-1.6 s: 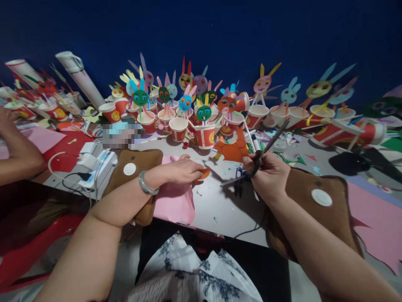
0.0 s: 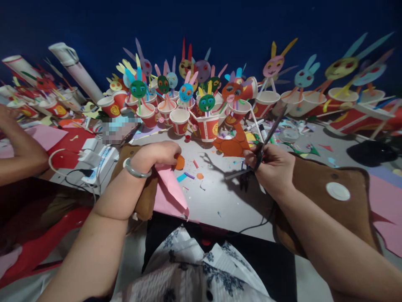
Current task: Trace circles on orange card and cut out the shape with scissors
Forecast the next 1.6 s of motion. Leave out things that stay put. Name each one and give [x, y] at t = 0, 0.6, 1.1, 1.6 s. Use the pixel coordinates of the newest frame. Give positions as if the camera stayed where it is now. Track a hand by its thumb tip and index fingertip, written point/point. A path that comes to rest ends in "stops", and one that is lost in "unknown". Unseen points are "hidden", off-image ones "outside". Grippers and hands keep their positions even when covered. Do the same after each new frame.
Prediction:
pink paper sheet: [170, 191] [164, 190] [156, 189] [160, 189]
left hand: [173, 162]/[173, 162] [179, 157]/[177, 158] [168, 150]/[169, 151] [166, 160]/[165, 162]

